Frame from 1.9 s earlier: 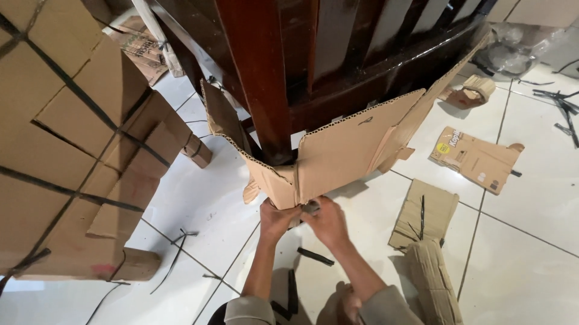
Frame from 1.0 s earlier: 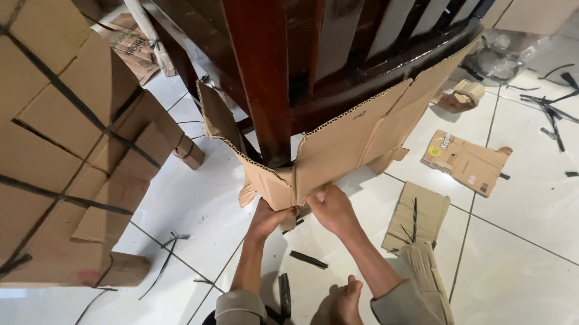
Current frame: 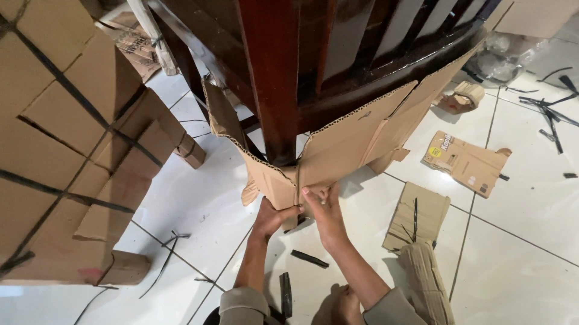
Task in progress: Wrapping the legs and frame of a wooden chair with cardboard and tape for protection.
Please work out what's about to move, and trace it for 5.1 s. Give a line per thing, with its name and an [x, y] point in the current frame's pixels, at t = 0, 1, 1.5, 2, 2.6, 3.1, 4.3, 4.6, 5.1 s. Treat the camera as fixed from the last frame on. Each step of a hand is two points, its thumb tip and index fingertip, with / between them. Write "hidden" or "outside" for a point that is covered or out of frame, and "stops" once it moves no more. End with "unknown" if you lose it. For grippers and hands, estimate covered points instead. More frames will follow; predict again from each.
dark wooden chair: [294, 68] [294, 68] [294, 68] [303, 61] [339, 49] [348, 45] stops
wide cardboard sheet: [362, 140] [356, 143] [362, 143] [385, 131] [483, 130] [483, 130] [476, 125] [467, 120] [440, 137]
cardboard leg wrap with flaps: [270, 182] [265, 184] [271, 180] [286, 176] [387, 198] [506, 229] outside outside [436, 188]
left hand: [304, 212]/[290, 191] [282, 201]/[275, 187] [286, 199]/[274, 184] [306, 196]/[296, 191] [373, 228]/[366, 211] [352, 226]/[333, 236] [427, 182]/[397, 162] [426, 178]/[388, 155] [392, 197]/[366, 189]
right hand: [300, 189]/[326, 174] [298, 218]/[299, 210] [297, 209]/[293, 209] [299, 221]/[312, 204] [369, 228]/[375, 208] [388, 213]/[438, 179] [395, 202]/[417, 159] [401, 204]/[420, 158] [500, 104]/[480, 100]

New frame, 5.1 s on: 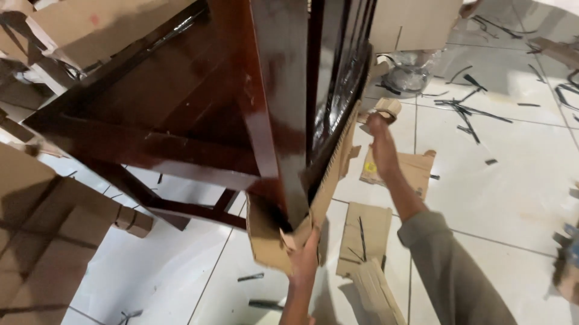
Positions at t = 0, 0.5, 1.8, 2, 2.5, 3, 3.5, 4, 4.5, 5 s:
dark wooden chair: [204, 113] [200, 130] [236, 68] [240, 71] [270, 79] [271, 88] [257, 111] [226, 96] stops
wide cardboard sheet: [338, 162] [343, 160] [249, 174] [250, 175] [219, 183] [205, 200] [218, 205] [196, 195] [199, 205] [199, 205]
cardboard leg wrap with flaps: [276, 239] [267, 245] [189, 204] [189, 204] [189, 204] hidden hidden hidden hidden hidden
plain folded cardboard sleeve: [375, 293] [375, 293] [375, 293] [375, 293] [375, 293] [375, 293] [354, 323] [386, 255] [383, 267] [385, 257]
left hand: [316, 227]/[295, 223] [314, 239]/[279, 245] [287, 182]/[231, 182] [290, 176]/[238, 179] [230, 187]/[203, 177] [216, 220]/[199, 200] [261, 232]/[206, 215] [238, 218]/[194, 208] [355, 261]/[329, 250] [347, 243]/[331, 220]
right hand: [379, 124]/[371, 119] [371, 94]/[358, 98] [307, 193]/[316, 171] [307, 193]/[317, 172] [257, 221]/[281, 210] [242, 249]/[260, 213] [339, 322]/[347, 289] [396, 233]/[400, 225] [395, 242]/[410, 222] [381, 240]/[391, 222]

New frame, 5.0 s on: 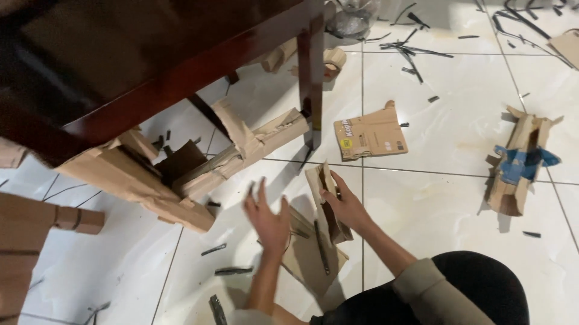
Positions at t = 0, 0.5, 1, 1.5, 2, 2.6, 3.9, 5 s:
dark wooden chair: [145, 59] [145, 59] [145, 59] [147, 42] [155, 46] [111, 48] [96, 65] [96, 65]
cardboard sleeve with blue label: [518, 162] [516, 149] [427, 116] [363, 116] [345, 136] [336, 152] [280, 179] [275, 162]
left hand: [287, 197]/[268, 178] [282, 169]/[271, 141] [284, 156]/[271, 132] [281, 148]/[269, 122] [263, 166]/[263, 142] [222, 187]/[219, 167] [285, 217]/[267, 191] [269, 193]/[252, 182]
right hand: [319, 189]/[332, 170] [488, 171]/[489, 169] [434, 145]/[438, 126] [384, 152]/[376, 128] [356, 178]/[351, 153] [348, 201]/[335, 179] [298, 260]/[291, 245] [300, 161]/[308, 153]

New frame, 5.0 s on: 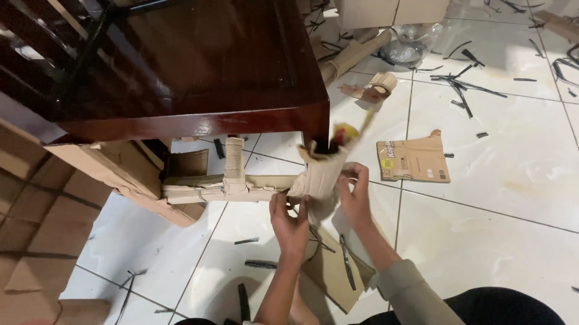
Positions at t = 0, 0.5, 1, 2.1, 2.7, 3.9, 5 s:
cardboard sleeve with blue label: [324, 172] [331, 182] [330, 228] [330, 170] [333, 148] [359, 93] [343, 84]
left hand: [309, 200]/[295, 188] [301, 209]/[296, 211] [304, 217]/[285, 200] [269, 179]/[233, 202] [274, 175]/[230, 197] [205, 216]/[191, 198] [177, 222]/[142, 216]
right hand: [342, 176]/[351, 169] [316, 208]/[318, 186] [311, 215]/[321, 191] [336, 149]/[333, 164] [338, 158]/[334, 168] [346, 105]/[344, 101] [347, 114]/[341, 116]

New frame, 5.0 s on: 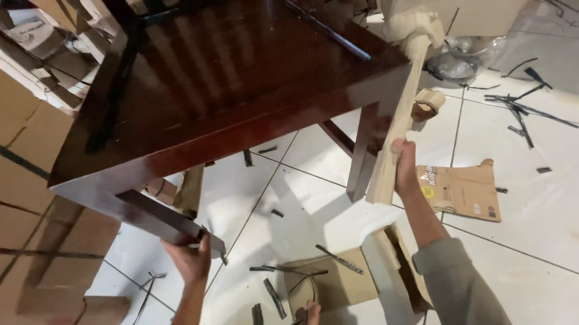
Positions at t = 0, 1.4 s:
dark wooden chair: [231, 90] [248, 105]
cardboard sleeve with blue label: [401, 113] [387, 250]
left hand: [207, 239]/[173, 229] [375, 266]/[359, 239]
right hand: [402, 146]/[393, 147] [373, 275]/[353, 261]

